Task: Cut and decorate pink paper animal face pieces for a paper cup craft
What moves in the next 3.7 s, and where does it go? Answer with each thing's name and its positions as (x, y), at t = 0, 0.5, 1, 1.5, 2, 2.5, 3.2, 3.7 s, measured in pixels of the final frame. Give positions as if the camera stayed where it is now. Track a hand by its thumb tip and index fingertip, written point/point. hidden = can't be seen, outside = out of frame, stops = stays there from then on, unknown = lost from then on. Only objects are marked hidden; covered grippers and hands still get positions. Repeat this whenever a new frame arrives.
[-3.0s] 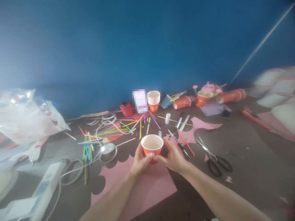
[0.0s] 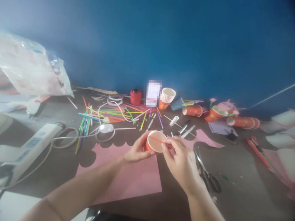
red paper cup: (155, 142) (157, 143) (155, 148) (155, 149) (156, 150) (156, 151) (154, 147) (149, 144)
thin red pencil: (162, 142) (162, 144) (161, 147) (162, 149) (162, 150) (163, 151) (160, 149) hidden
left hand: (155, 154)/(156, 132) (156, 154)/(157, 132) (158, 163)/(155, 135) (160, 167)/(156, 136) (160, 169)/(156, 137) (159, 165)/(158, 140) (159, 161)/(158, 138) (152, 148)/(153, 138)
right hand: (165, 145)/(163, 144) (165, 146)/(163, 148) (164, 149)/(163, 153) (161, 148)/(161, 151) (161, 149)/(161, 151) (159, 149)/(161, 153) (164, 149)/(163, 152) (182, 147)/(182, 141)

